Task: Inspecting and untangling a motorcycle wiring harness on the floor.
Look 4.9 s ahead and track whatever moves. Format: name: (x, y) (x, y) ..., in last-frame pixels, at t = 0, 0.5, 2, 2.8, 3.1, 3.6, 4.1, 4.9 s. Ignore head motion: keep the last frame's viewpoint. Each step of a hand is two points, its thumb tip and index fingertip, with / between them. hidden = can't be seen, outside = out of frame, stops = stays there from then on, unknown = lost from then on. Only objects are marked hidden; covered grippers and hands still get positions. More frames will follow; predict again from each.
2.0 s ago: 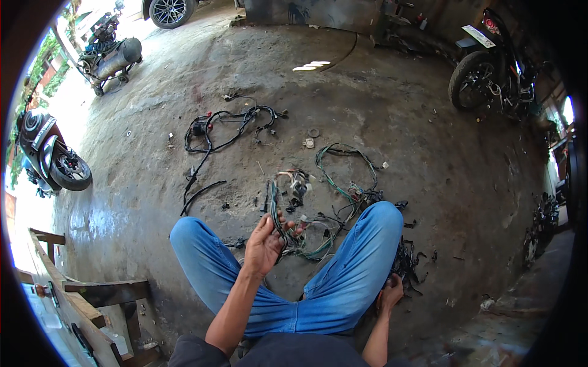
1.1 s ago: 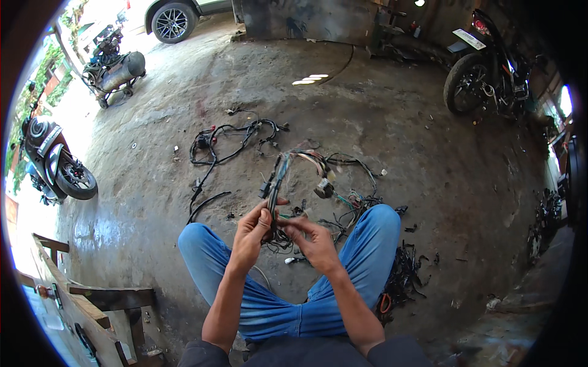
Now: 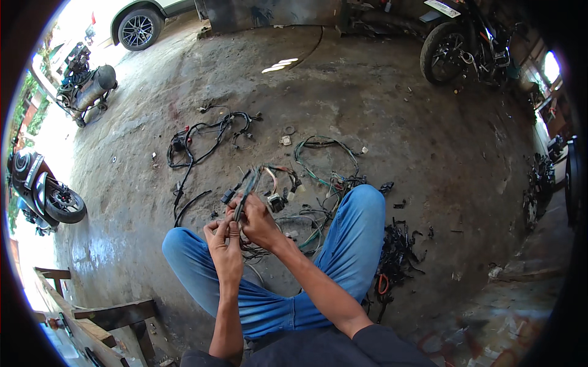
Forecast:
green unwrapped wiring harness: (266, 216) (271, 215) (278, 184) (279, 198) (276, 197) (265, 197) (282, 190) (268, 194)
black harness with relays and white connector: (349, 183) (349, 183) (344, 200) (296, 190) (274, 181) (272, 182) (302, 141) (262, 107)
left hand: (234, 224)/(236, 215) (227, 202)/(232, 184) (233, 168)/(231, 154) (271, 226)/(274, 212) (267, 219)/(266, 209) (273, 228)/(269, 220) (277, 201)/(276, 193) (281, 191)/(239, 134)
right hand: (237, 215)/(234, 209) (246, 246)/(242, 230) (339, 206)/(341, 192) (326, 184)/(326, 171) (309, 209)/(313, 189) (288, 204)/(292, 190) (348, 139)/(341, 147) (382, 93)/(342, 109)

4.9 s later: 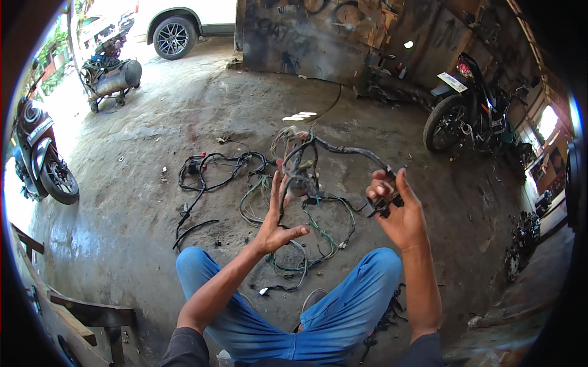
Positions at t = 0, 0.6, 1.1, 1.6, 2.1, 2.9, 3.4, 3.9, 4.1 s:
black harness with relays and white connector: (308, 161) (296, 173) (302, 181) (299, 187) (296, 187) (295, 189) stops
left hand: (308, 233)/(276, 177) (251, 194)/(270, 182) (255, 196)/(276, 188) (252, 194)/(272, 189) (253, 195)/(272, 191) (254, 196)/(271, 192) (251, 195)/(269, 191) (262, 201)/(269, 190) (265, 203)/(270, 191)
right hand: (406, 170)/(374, 177) (356, 187)/(331, 192) (355, 192)/(333, 197) (345, 199)/(325, 202) (339, 202)/(322, 207) (335, 214)/(316, 216) (329, 225)/(311, 223) stops

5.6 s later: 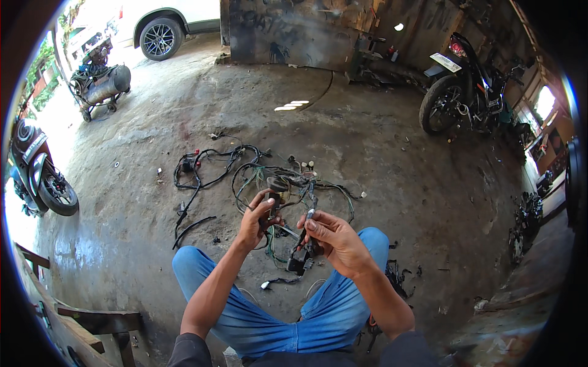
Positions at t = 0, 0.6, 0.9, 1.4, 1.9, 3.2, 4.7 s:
black harness with relays and white connector: (294, 197) (325, 216) (320, 223) (312, 234) (299, 242) (293, 248) (294, 240)
left hand: (270, 200)/(273, 191) (294, 257)/(283, 233) (303, 254)/(295, 242) (283, 249)/(286, 240) (248, 231)/(268, 228) (221, 236)/(233, 222) (221, 232)/(234, 215)
right hand: (311, 224)/(301, 221) (316, 216)/(314, 217) (314, 225)/(311, 225) (314, 250)/(310, 235) (312, 253)/(302, 241) (325, 241)/(307, 237) (325, 240)/(308, 232)

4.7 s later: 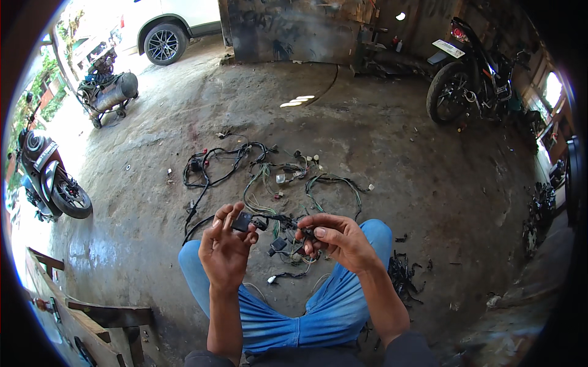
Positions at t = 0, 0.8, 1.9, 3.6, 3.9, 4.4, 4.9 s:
black harness with relays and white connector: (287, 231) (311, 234) (355, 234) (338, 220) (340, 223) stops
left hand: (216, 224)/(229, 208) (278, 229)/(297, 228) (321, 246)/(319, 233) (233, 216)/(233, 204) stops
right hand: (318, 231)/(302, 223) (357, 226)/(338, 218) (419, 223)/(402, 215) (433, 199)/(429, 187) (438, 207)/(434, 197) (439, 213)/(436, 203) (441, 219)/(437, 209)

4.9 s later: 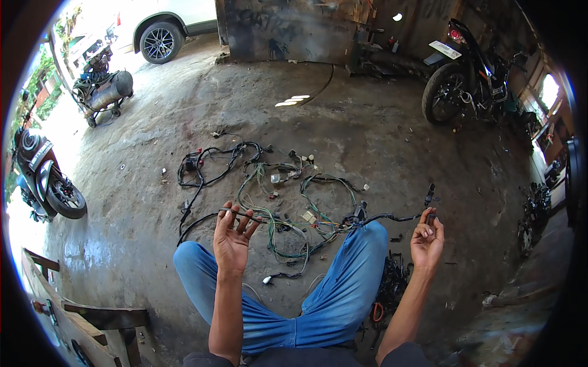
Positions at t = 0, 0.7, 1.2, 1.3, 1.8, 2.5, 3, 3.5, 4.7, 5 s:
black harness with relays and white connector: (340, 224) (341, 227) (341, 228) (341, 227) (310, 248) (289, 229) (308, 209) (313, 211) (322, 208) (327, 206)
left hand: (227, 215)/(229, 203) (232, 223)/(239, 216) (238, 239)/(246, 229) (240, 241)/(248, 231) (251, 241)/(257, 235) (203, 218)/(208, 211) (214, 209)/(223, 209) (223, 210)/(230, 208) (222, 212)/(224, 207) (225, 213)/(218, 202)
right hand: (437, 219)/(433, 210) (433, 242)/(430, 234) (416, 262)/(412, 254) (413, 266)/(409, 259) (350, 248)/(348, 227) (287, 232)/(295, 221) (306, 207)/(315, 201) (313, 202)/(318, 199) (327, 197)/(331, 195) (332, 196)/(337, 194)

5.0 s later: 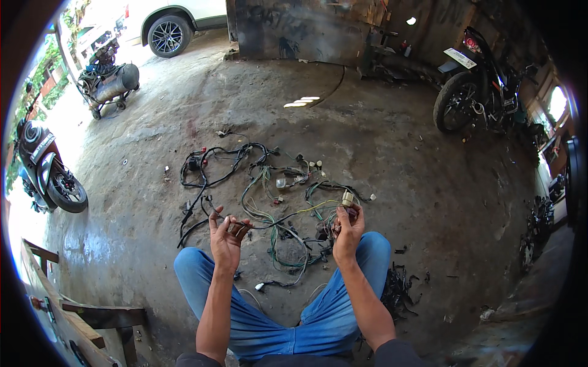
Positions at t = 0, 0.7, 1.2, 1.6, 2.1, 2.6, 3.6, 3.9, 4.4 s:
black harness with relays and white connector: (334, 218) (373, 206) (412, 212) (416, 204) (425, 192) (398, 179) (426, 205) (433, 210) (432, 217)
left hand: (227, 220)/(221, 208) (221, 217)/(214, 203) (216, 220)/(219, 208) (275, 229)/(286, 229) (280, 183)/(290, 180) (183, 182)/(184, 172) (221, 189)/(230, 180) (226, 198)/(237, 187) (203, 228)/(222, 211)
right hand: (340, 208)/(345, 207) (388, 193)/(390, 195) (425, 194)/(428, 197) (430, 185)/(432, 184) (445, 161)/(448, 159) (399, 166)/(407, 163) (436, 193)/(442, 193) (442, 196)/(446, 196) (445, 201)/(449, 201)

